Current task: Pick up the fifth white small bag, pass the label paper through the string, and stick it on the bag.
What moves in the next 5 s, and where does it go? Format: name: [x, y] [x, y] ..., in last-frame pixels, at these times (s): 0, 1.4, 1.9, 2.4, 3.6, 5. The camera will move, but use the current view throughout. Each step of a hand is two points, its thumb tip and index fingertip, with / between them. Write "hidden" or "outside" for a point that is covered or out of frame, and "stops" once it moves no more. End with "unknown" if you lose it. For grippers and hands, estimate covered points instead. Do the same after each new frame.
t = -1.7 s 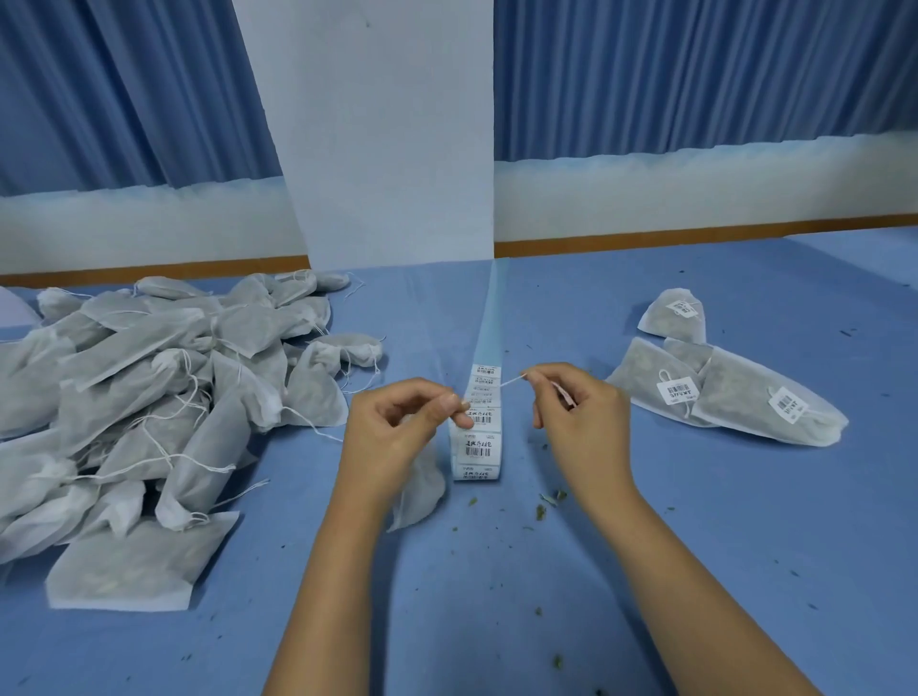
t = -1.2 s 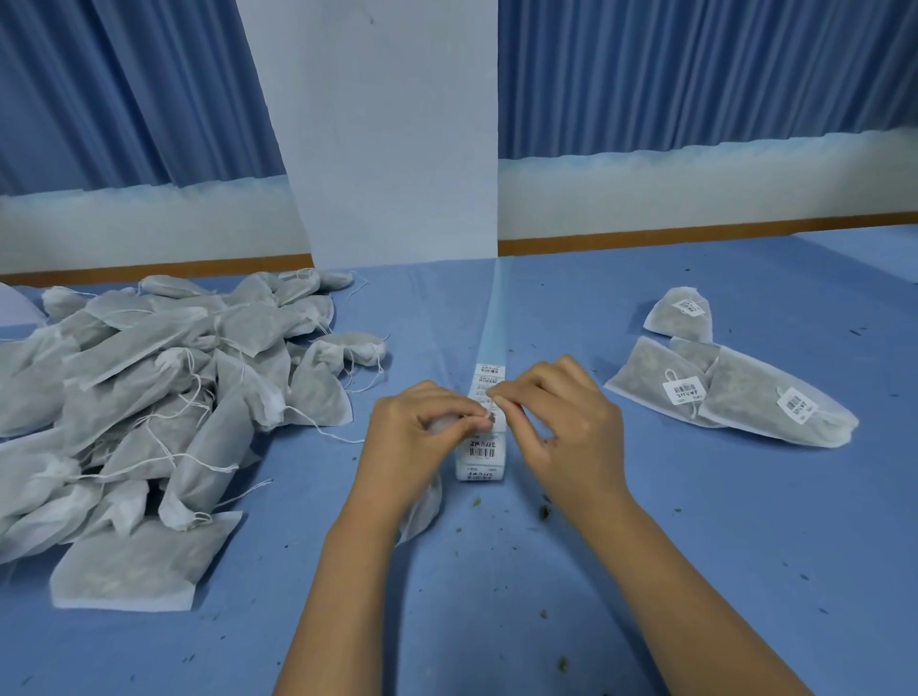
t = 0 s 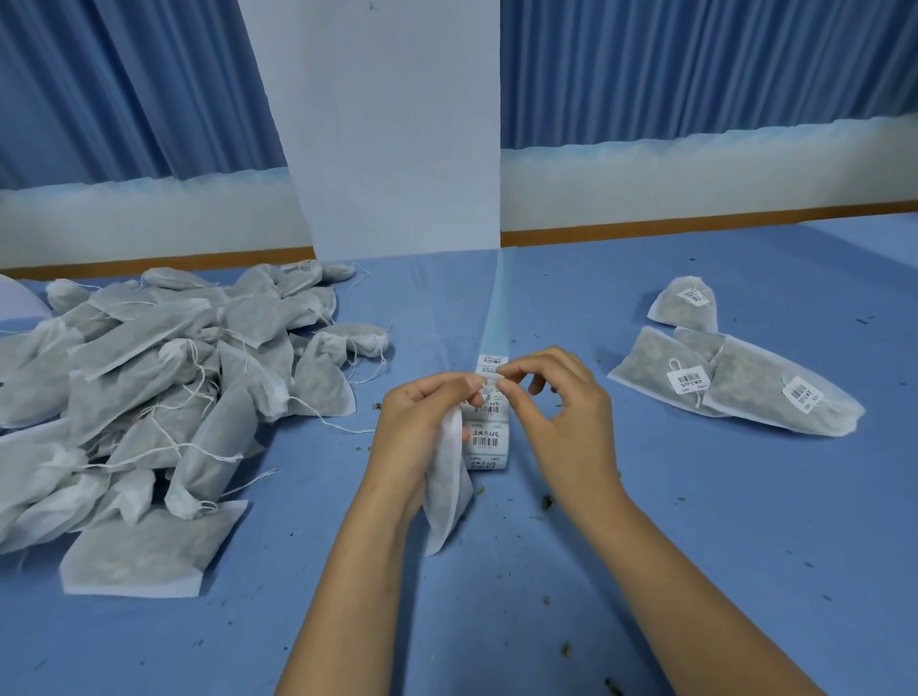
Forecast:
small white drawstring bag: [446, 481] [436, 485] [426, 503] [425, 421] [440, 319] [434, 377]
white barcode label: hidden hidden hidden hidden [470, 350] [447, 333]
left hand: [478, 379]/[489, 395] [478, 391]/[485, 407] [474, 445]/[467, 451] [416, 356]/[424, 356] [430, 343]/[450, 330] [419, 325]/[427, 325]
right hand: [495, 380]/[498, 383] [544, 364]/[537, 369] [540, 356]/[536, 363] [444, 429]/[445, 431] [476, 366]/[480, 359] [525, 314]/[515, 352]

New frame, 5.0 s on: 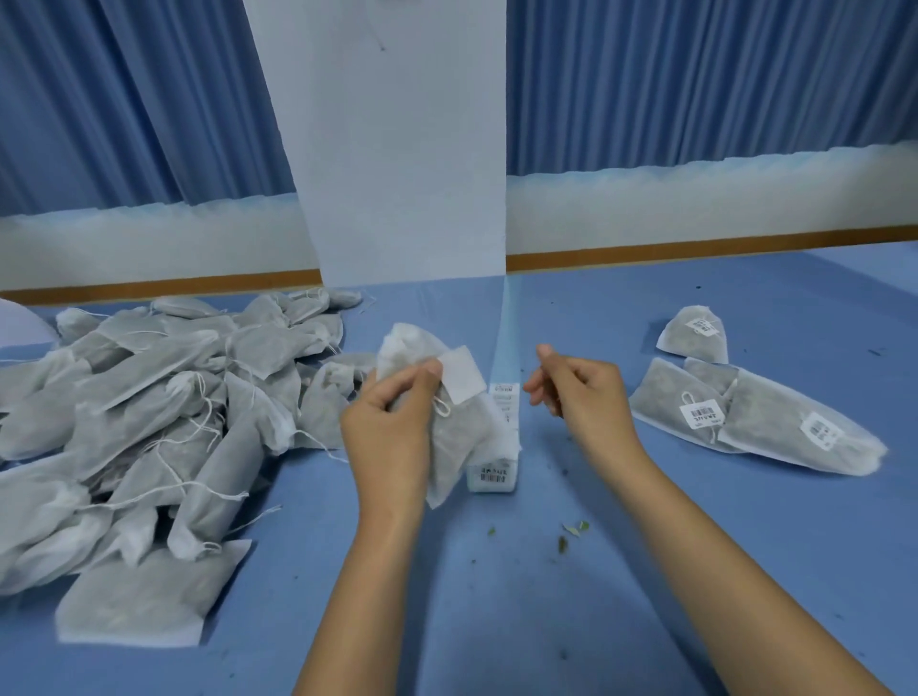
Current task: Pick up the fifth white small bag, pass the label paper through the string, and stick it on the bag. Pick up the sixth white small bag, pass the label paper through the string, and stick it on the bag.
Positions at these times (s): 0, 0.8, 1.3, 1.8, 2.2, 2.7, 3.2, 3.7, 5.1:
small white drawstring bag: [448, 419] [520, 478] [541, 504] [552, 498] [533, 484] [548, 476] [710, 403] [727, 403] [727, 403]
small white drawstring bag: [265, 405] [265, 405] [265, 405] [265, 405] [265, 405] [265, 405] [265, 405] [265, 405] [443, 461]
white barcode label: [460, 375] [572, 419] [514, 448] [530, 447] [516, 444] [539, 441] [727, 392] [738, 395] [738, 395]
left hand: [431, 363]/[439, 363] [517, 428]/[531, 421] [544, 468]/[550, 418] [542, 455]/[549, 410] [524, 454]/[530, 392] [524, 421]/[495, 390] [658, 395]/[608, 368] [629, 424]/[640, 405] [473, 434]/[484, 431]
right hand: [537, 350]/[528, 390] [578, 404]/[584, 414] [532, 453]/[528, 434] [542, 451]/[539, 433] [528, 438]/[536, 415] [534, 440]/[547, 462] [743, 425]/[718, 421] [605, 435]/[597, 432] [462, 459]/[458, 446]

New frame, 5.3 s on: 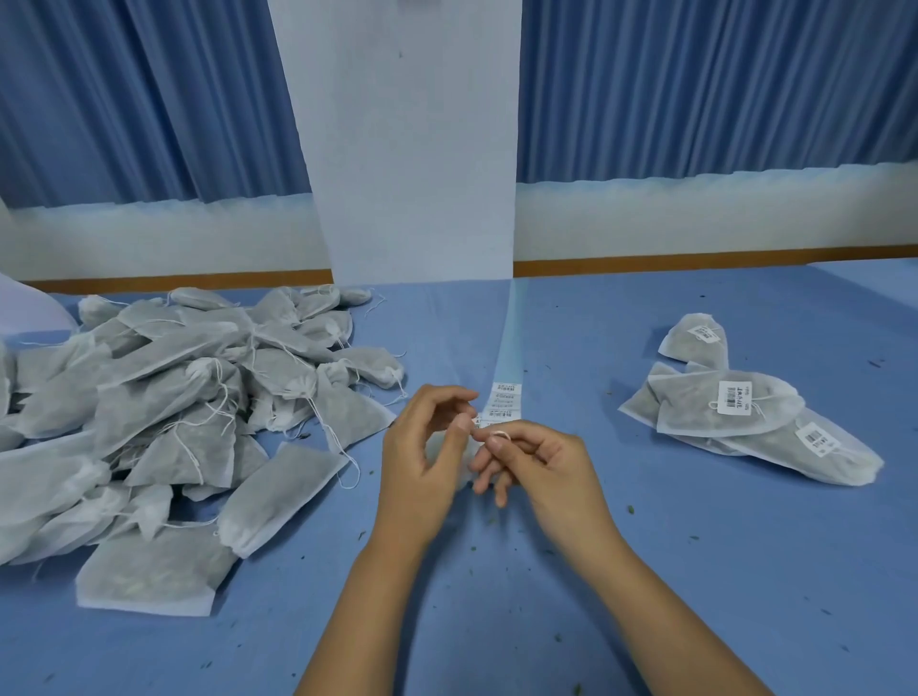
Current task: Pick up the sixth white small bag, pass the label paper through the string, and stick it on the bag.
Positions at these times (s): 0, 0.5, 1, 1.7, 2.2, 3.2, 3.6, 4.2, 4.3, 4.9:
small white drawstring bag: [450, 459] [445, 453] [453, 491] [444, 525] [443, 522] [454, 509] [454, 513] stops
left hand: [464, 412]/[479, 400] [488, 428]/[487, 439] [500, 450]/[503, 462] [516, 452]/[508, 420] [501, 446]/[493, 408] [490, 423]/[497, 425] [498, 432]/[501, 440] [492, 431]/[499, 441] [499, 435]/[505, 449] [500, 428]/[506, 446]
right hand: [487, 438]/[470, 439] [527, 419]/[512, 416] [533, 419]/[528, 416] [516, 427]/[510, 429] [507, 445]/[506, 441] [508, 436]/[507, 445] [499, 432]/[503, 436] [507, 430]/[513, 431] [510, 428]/[516, 429] [498, 433]/[509, 445]

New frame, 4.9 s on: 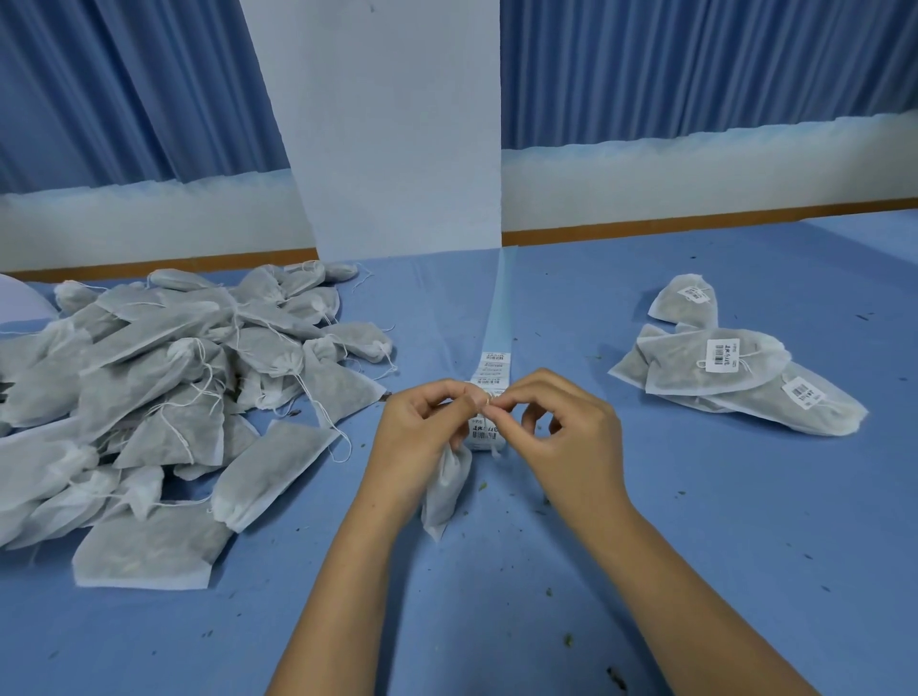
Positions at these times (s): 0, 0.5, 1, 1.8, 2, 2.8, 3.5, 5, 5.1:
small white drawstring bag: [445, 485] [428, 492] [428, 490] [456, 424] [457, 424] [416, 326] [462, 332] [505, 472] [507, 473]
white barcode label: hidden hidden hidden hidden hidden [492, 354] [468, 350] [522, 436] [522, 440]
left hand: [486, 394]/[492, 411] [462, 396]/[474, 405] [455, 418]/[436, 428] [475, 407]/[456, 399] [461, 411]/[477, 412] [413, 333]/[404, 288] [470, 349]/[475, 330] [513, 408]/[516, 393] [517, 415]/[517, 397]
right hand: [484, 398]/[494, 410] [548, 371]/[543, 381] [502, 391]/[499, 403] [464, 418]/[466, 424] [463, 423]/[462, 422] [503, 349]/[519, 377] [478, 361]/[469, 346] [510, 405]/[513, 405] [514, 412]/[517, 414]

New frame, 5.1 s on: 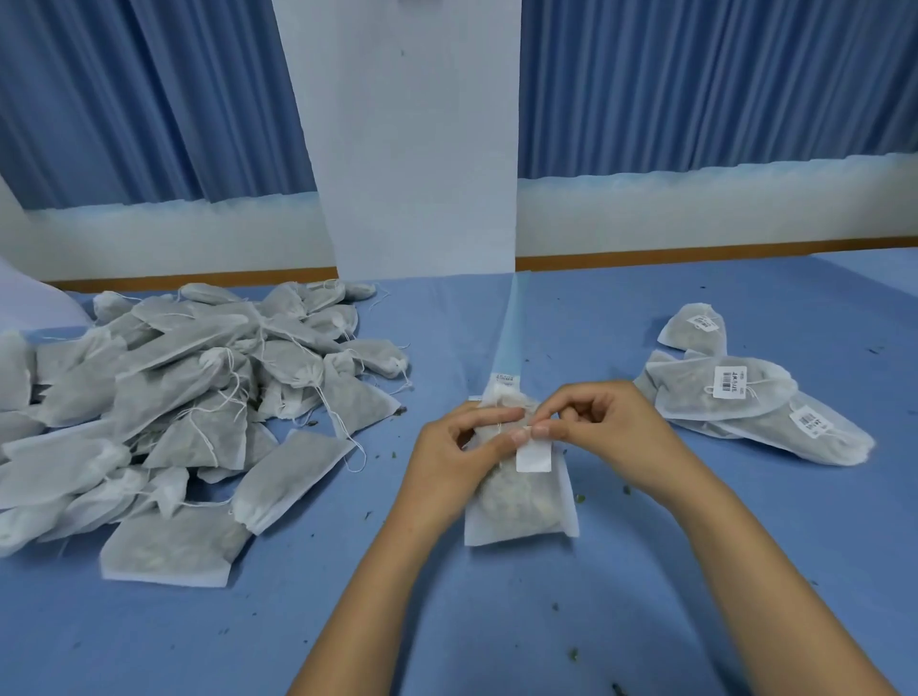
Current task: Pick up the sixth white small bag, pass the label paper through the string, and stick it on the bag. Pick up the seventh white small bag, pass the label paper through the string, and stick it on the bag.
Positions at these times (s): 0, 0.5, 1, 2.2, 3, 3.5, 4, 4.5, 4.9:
small white drawstring bag: [518, 485] [515, 479] [505, 476] [500, 462] [626, 442] [677, 343] stops
small white drawstring bag: [288, 479] [288, 479] [288, 479] [288, 479] [288, 479] [288, 479] [269, 494] [431, 410] [362, 414]
white barcode label: [534, 453] [549, 413] [503, 435] [497, 439] [652, 413] hidden hidden hidden hidden
left hand: [529, 430]/[529, 413] [509, 445]/[516, 413] [511, 457]/[519, 410] [489, 416]/[460, 374] [651, 410]/[606, 379] [644, 402]/[649, 387] [359, 459]/[318, 435] [420, 369]/[419, 366] [327, 380]/[345, 372]
right hand: [526, 427]/[529, 429] [569, 407]/[567, 407] [516, 435]/[519, 437] [496, 450]/[505, 443] [670, 451]/[653, 436] [619, 412]/[609, 406] [502, 412]/[497, 415] [440, 456]/[462, 392] [456, 449]/[444, 464]

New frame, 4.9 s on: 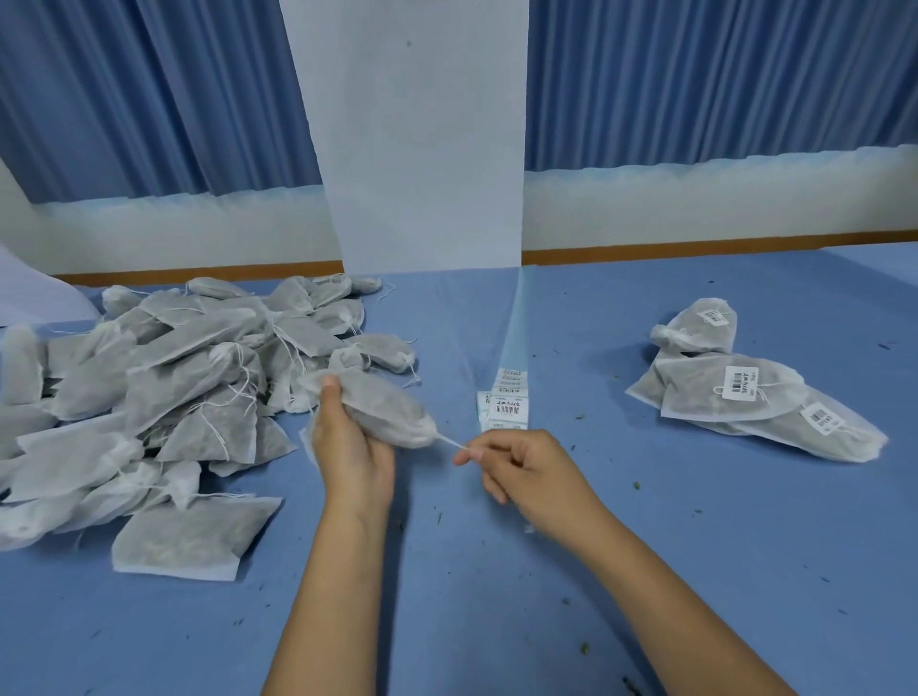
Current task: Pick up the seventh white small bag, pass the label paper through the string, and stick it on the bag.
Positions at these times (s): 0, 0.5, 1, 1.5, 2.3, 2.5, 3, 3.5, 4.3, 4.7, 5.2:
small white drawstring bag: [373, 409] [374, 508] [429, 437] [367, 509] [376, 512] [370, 515] [380, 516] [410, 512] [420, 515] [466, 534] [460, 444]
left hand: [337, 375]/[355, 367] [491, 409]/[500, 426] [476, 415]/[482, 417] [491, 416]/[496, 421] [487, 407]/[503, 395] [501, 431]/[506, 428] [497, 414]/[504, 414] [502, 417]/[515, 424] [496, 422]/[508, 430] [508, 479]/[528, 468] [426, 381]/[435, 399]
right hand: [466, 445]/[454, 460] [494, 422]/[488, 442] [596, 388]/[571, 396] [501, 445]/[499, 456] [507, 431]/[503, 440] [517, 422]/[512, 426] [505, 433]/[502, 440] [517, 416]/[518, 425] [554, 399]/[548, 406] [606, 380]/[595, 380] [487, 438]/[487, 447]

